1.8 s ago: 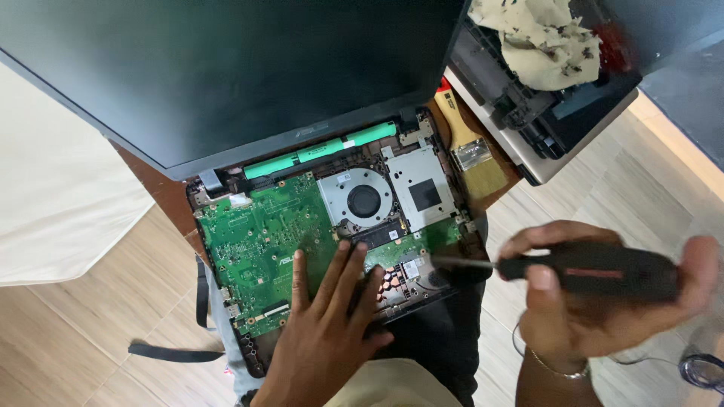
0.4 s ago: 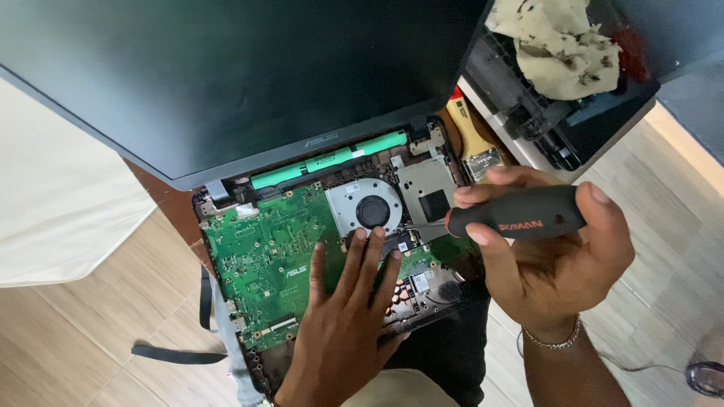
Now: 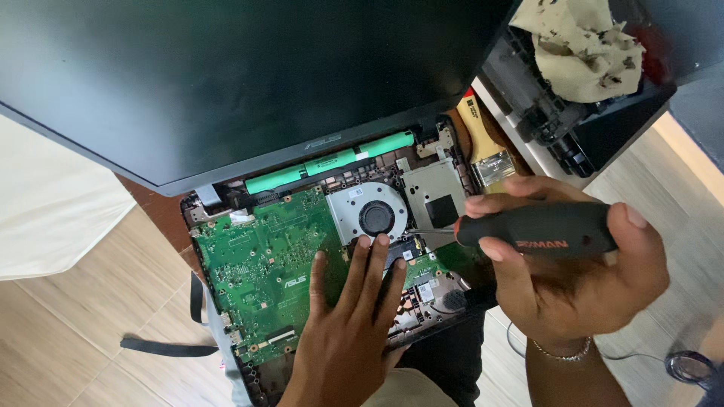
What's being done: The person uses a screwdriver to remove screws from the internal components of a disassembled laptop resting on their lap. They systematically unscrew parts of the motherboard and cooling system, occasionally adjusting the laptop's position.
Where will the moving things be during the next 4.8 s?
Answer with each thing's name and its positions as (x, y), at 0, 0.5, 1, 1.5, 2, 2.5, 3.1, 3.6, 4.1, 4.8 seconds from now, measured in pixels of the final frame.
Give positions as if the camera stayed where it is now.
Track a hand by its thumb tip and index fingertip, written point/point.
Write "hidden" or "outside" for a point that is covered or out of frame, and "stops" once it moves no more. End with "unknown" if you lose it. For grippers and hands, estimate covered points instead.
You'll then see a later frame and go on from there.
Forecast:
black and red screwdriver: (511, 230) (496, 272) (509, 233) (495, 225) (475, 203) (495, 222) (522, 279) (510, 271) (501, 241) (474, 254)
left hand: (407, 351)/(406, 263) (392, 330)/(404, 261) (394, 314)/(402, 263) (394, 327)/(400, 262) (402, 354)/(404, 261) (411, 345)/(402, 260) (433, 245)/(437, 257) (452, 247)/(439, 246) (449, 239)/(436, 231) (442, 236)/(431, 230)
right hand: (493, 235)/(595, 221) (569, 284)/(482, 237) (475, 235)/(592, 219) (495, 250)/(524, 225) (541, 224)/(540, 184) (607, 233)/(520, 225) (561, 289)/(500, 278) (533, 275)/(504, 237) (554, 247)/(496, 199) (518, 217)/(483, 190)

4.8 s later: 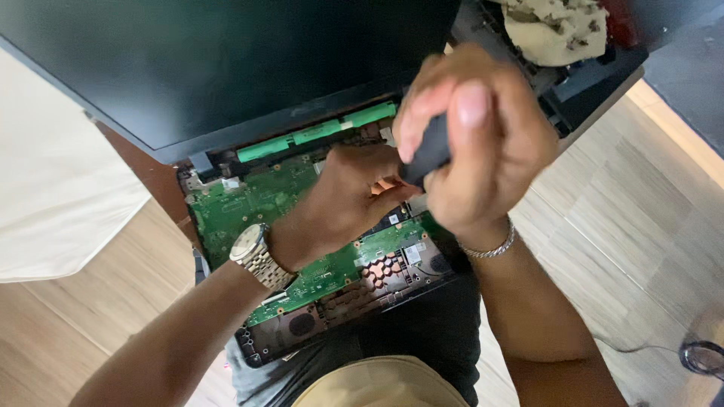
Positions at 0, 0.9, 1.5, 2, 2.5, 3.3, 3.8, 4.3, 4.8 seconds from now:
black and red screwdriver: (425, 156) (413, 142) (533, 131) (560, 278) (506, 270) (519, 278) (554, 284) (457, 258) (166, 179)
left hand: (423, 194)/(412, 187) (417, 193)/(398, 191) (414, 201)/(397, 201) (282, 269)/(274, 255) (294, 373)/(206, 280) (172, 396)/(214, 358) unknown
right hand: (450, 103)/(433, 105) (421, 121)/(395, 84) (567, 135)/(585, 54) (523, 272)/(561, 244) (483, 274)/(487, 245) (491, 284)/(497, 246) (522, 283)/(529, 251) (487, 265)/(506, 210) (179, 200)/(145, 123)

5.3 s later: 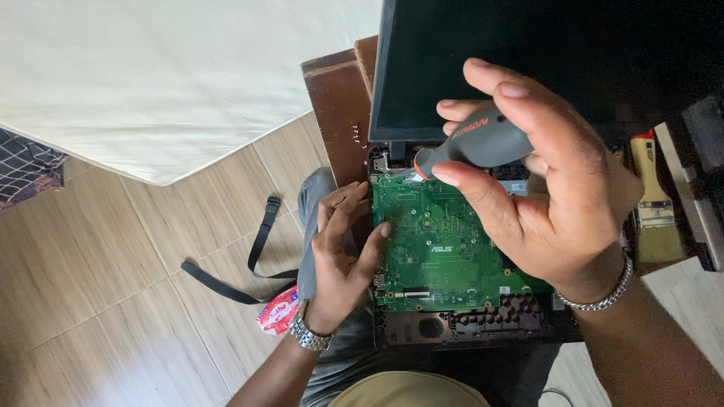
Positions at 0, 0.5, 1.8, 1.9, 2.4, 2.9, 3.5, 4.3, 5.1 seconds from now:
black and red screwdriver: (466, 147) (460, 139) (445, 107) (446, 122) (444, 113) (429, 122) (438, 125) (462, 178) (486, 160)
left hand: (384, 226)/(366, 186) (385, 226)/(365, 187) (387, 225)/(367, 186) (387, 227)/(367, 186) (387, 225)/(369, 186) (386, 226)/(367, 185) (385, 227)/(367, 186) (380, 178)/(392, 186) (390, 181)/(400, 169)
right hand: (443, 166)/(506, 97) (440, 159)/(500, 83) (463, 101)/(462, 34) (430, 117)/(458, 55) (465, 122)/(443, 44) (412, 137)/(435, 70) (440, 139)/(424, 73) (439, 188)/(433, 137) (462, 170)/(469, 113)

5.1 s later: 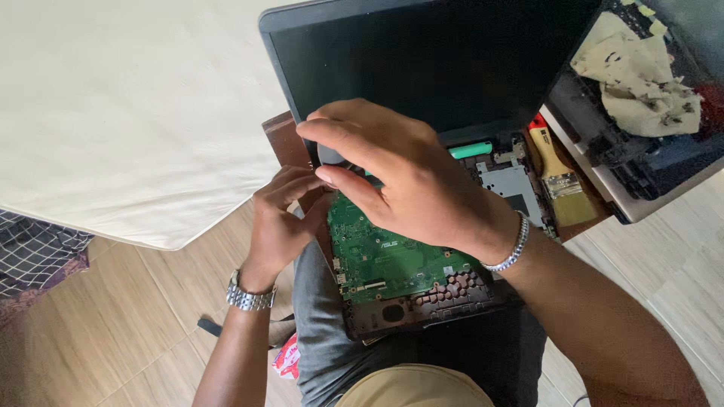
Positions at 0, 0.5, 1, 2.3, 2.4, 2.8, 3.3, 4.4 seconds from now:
black and red screwdriver: (329, 155) (358, 157) (437, 204) (650, 300) (655, 311) (656, 331) (668, 340) (707, 360)
left hand: (331, 194)/(334, 183) (342, 193)/(341, 189) (298, 179)/(303, 178) (293, 158)/(298, 161) stops
right hand: (321, 164)/(304, 131) (346, 162)/(341, 122) (449, 209)/(470, 164) (672, 315)/outside (677, 325)/outside (684, 345)/outside (690, 355)/outside outside

